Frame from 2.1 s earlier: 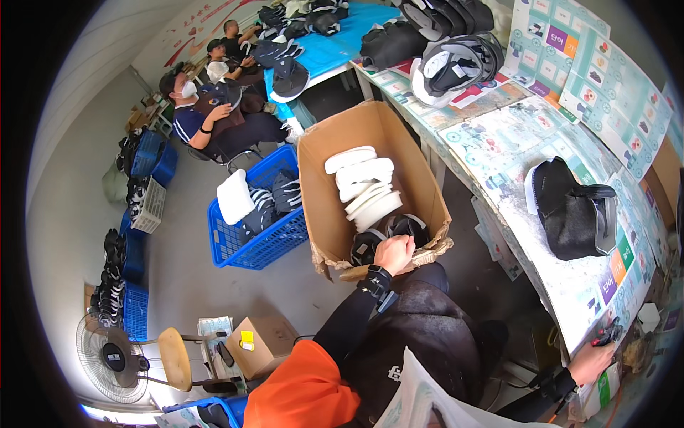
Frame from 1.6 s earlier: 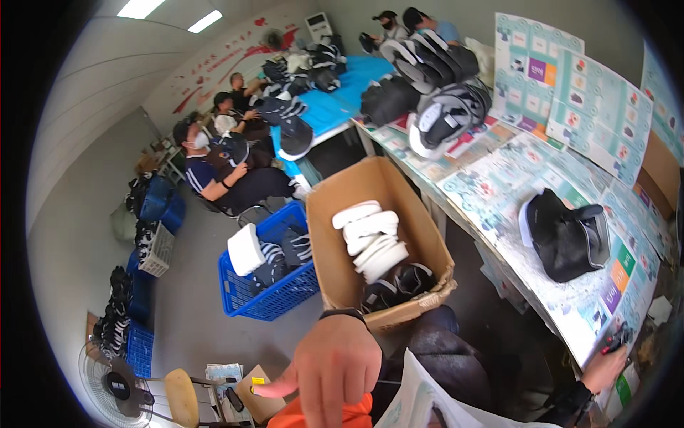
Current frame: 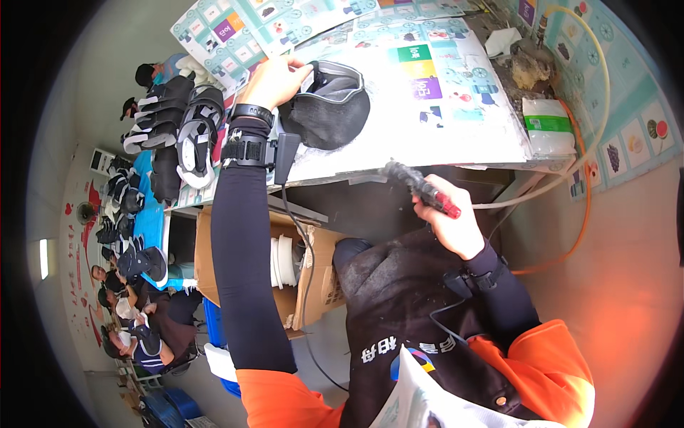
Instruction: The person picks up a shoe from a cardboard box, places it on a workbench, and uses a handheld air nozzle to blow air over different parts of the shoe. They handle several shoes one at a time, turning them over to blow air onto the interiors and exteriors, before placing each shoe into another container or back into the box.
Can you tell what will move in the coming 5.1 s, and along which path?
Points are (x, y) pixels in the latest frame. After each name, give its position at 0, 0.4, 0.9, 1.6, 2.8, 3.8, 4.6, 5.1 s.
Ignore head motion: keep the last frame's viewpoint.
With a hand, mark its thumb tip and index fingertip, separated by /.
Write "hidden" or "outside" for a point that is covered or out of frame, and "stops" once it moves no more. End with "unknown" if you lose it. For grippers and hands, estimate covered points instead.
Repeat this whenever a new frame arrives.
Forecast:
black shoe upper with grey lining: (325, 105) (313, 122) (313, 122) (313, 122) (329, 118) (331, 112) (318, 116) (315, 109)
black and red air nozzle gun: (423, 189) (476, 145) (479, 92) (472, 116) (474, 109) (442, 161) (423, 182) (429, 180)
left hand: (309, 68)/(298, 66) (378, 207)/(359, 206) (281, 262)/(202, 215) (148, 367)/(135, 338) (308, 82)/(296, 76) (305, 81)/(302, 76) (286, 86)/(281, 79) (297, 86)/(300, 75)
right hand: (422, 210)/(421, 203) (476, 160)/(477, 143) (481, 97)/(486, 87) (466, 125)/(481, 108) (467, 119)/(484, 105) (435, 180)/(436, 171) (427, 201)/(420, 182) (424, 200)/(423, 186)

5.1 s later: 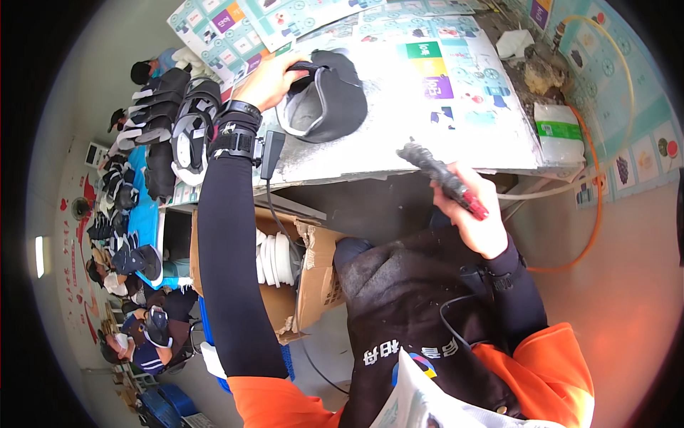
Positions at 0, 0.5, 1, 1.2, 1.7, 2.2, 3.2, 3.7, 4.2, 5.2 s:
black shoe upper with grey lining: (323, 98) (326, 94) (325, 114) (326, 117) (335, 115) (341, 114) (251, 287) (257, 271) (96, 211) hidden
black and red air nozzle gun: (444, 179) (433, 173) (431, 170) (431, 173) (450, 174) (525, 89) (509, 92) stops
left hand: (304, 73)/(308, 61) (299, 66)/(303, 57) (307, 80)/(318, 76) (304, 86)/(319, 82) (314, 84)/(326, 78) (269, 89)/(275, 88) (240, 262)/(236, 255) (237, 267)/(235, 259) (94, 257)/(104, 256) (306, 256)/(311, 265)
right hand: (441, 201)/(441, 186) (436, 195)/(433, 179) (440, 196)/(434, 179) (435, 199)/(431, 181) (454, 197)/(451, 182) (529, 100)/(531, 79) (470, 123)/(462, 113) (462, 122)/(453, 114) (472, 117)/(465, 111) (474, 121)/(466, 116)

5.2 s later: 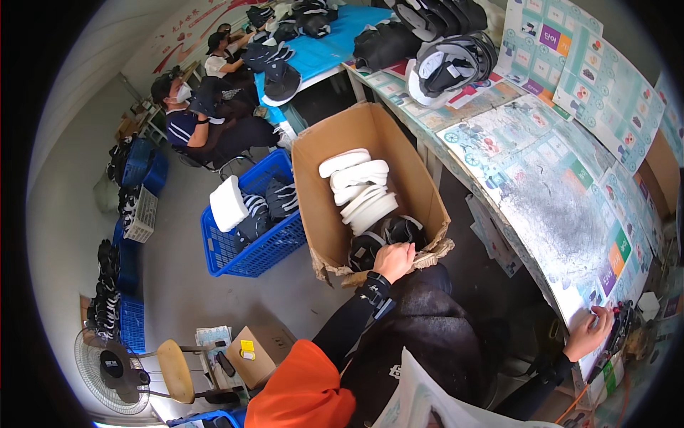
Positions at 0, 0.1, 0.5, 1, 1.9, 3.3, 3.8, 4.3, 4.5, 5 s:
left hand: (414, 246)/(406, 254) (412, 245)/(405, 252) (413, 243)/(405, 251) (230, 135)/(262, 162) (404, 252)/(399, 243) (389, 250)/(387, 242) (425, 225)/(425, 227) (477, 301)/(489, 297) (447, 261)/(453, 252) (354, 251)/(344, 243)
right hand: (596, 318)/(597, 310) (595, 319)/(596, 311) (598, 316)/(597, 310) (597, 316)/(593, 311) (598, 319)/(596, 317) (592, 309)/(591, 305) (469, 391)/(449, 380) (429, 320)/(396, 313) (472, 321)/(451, 303) (576, 282)/(582, 274)

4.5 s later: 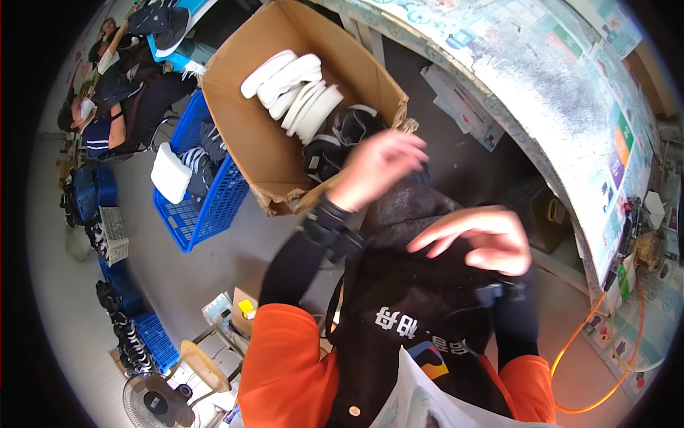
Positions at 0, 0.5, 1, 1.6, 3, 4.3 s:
black shoe upper with white lining: (324, 157) (322, 166) (325, 163) (341, 204) (432, 253) (481, 262)
left hand: (415, 160)/(420, 145) (306, 169)/(293, 164) (304, 150)/(306, 143) (267, 158)/(285, 135) (377, 188)/(375, 185) (397, 166)/(411, 155)
right hand: (471, 256)/(436, 233) (584, 175)/(591, 165) (588, 183)/(591, 173) (502, 204)/(524, 161) (454, 203)/(453, 203) (481, 206)/(482, 181)

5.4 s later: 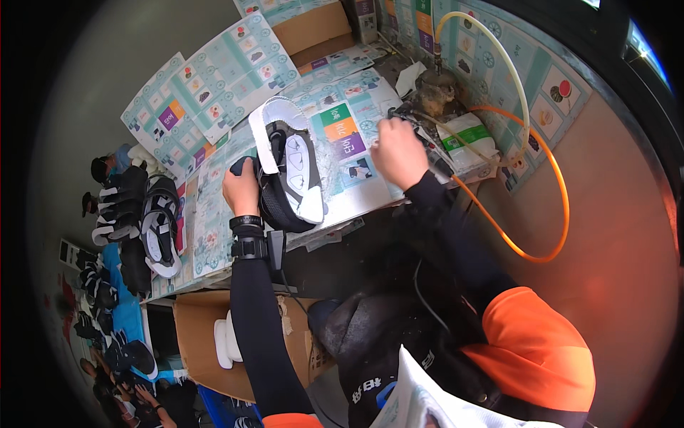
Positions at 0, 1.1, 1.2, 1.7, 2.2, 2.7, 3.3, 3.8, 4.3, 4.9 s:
black and red air nozzle gun: (411, 126) (350, 151) (352, 149) (354, 180) (345, 170) (345, 173) (354, 181) (361, 158) (344, 175) (330, 172)
black shoe upper with white lining: (286, 166) (291, 162) (291, 162) (292, 163) (290, 164) (292, 164) (290, 166) (261, 145) (289, 159) (280, 171)
left hand: (252, 155)/(246, 164) (250, 156)/(250, 164) (250, 155)/(250, 163) (251, 156)/(248, 164) (251, 156)/(250, 163) (249, 158)/(250, 163) (248, 160)/(251, 163) (211, 147)/(222, 142) (240, 151)/(245, 147) (238, 157)/(237, 145)
right hand: (378, 147)/(386, 138) (364, 162)/(360, 157) (366, 161)/(363, 158) (372, 180)/(369, 180) (360, 179)/(357, 177) (357, 184)/(361, 186) (370, 185)/(370, 185) (373, 174)/(368, 169) (360, 174)/(357, 175) (348, 176)/(345, 177)

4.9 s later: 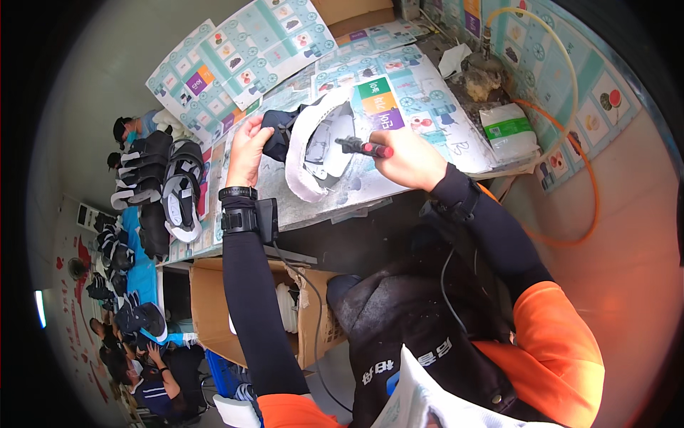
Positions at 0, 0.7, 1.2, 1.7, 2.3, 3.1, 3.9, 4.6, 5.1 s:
black and red air nozzle gun: (364, 148) (376, 155) (376, 148) (371, 160) (385, 146) (389, 138) (380, 164) (367, 158) (375, 174)
black shoe upper with white lining: (312, 142) (318, 152) (316, 171) (315, 175) (318, 177) (319, 164) stops
left hand: (268, 126)/(268, 114) (270, 129)/(274, 122) (284, 124)/(275, 145) (284, 129)/(280, 147) (283, 135)/(282, 151) (280, 122)/(285, 130) (282, 136)/(286, 143) stops
right hand: (384, 154)/(380, 154) (393, 160)/(390, 160) (391, 167)/(386, 165) (389, 169)/(383, 164) (403, 158)/(398, 158) (403, 160)/(391, 145) (399, 177)/(391, 170) (388, 176)/(383, 172) (398, 193)/(384, 182)

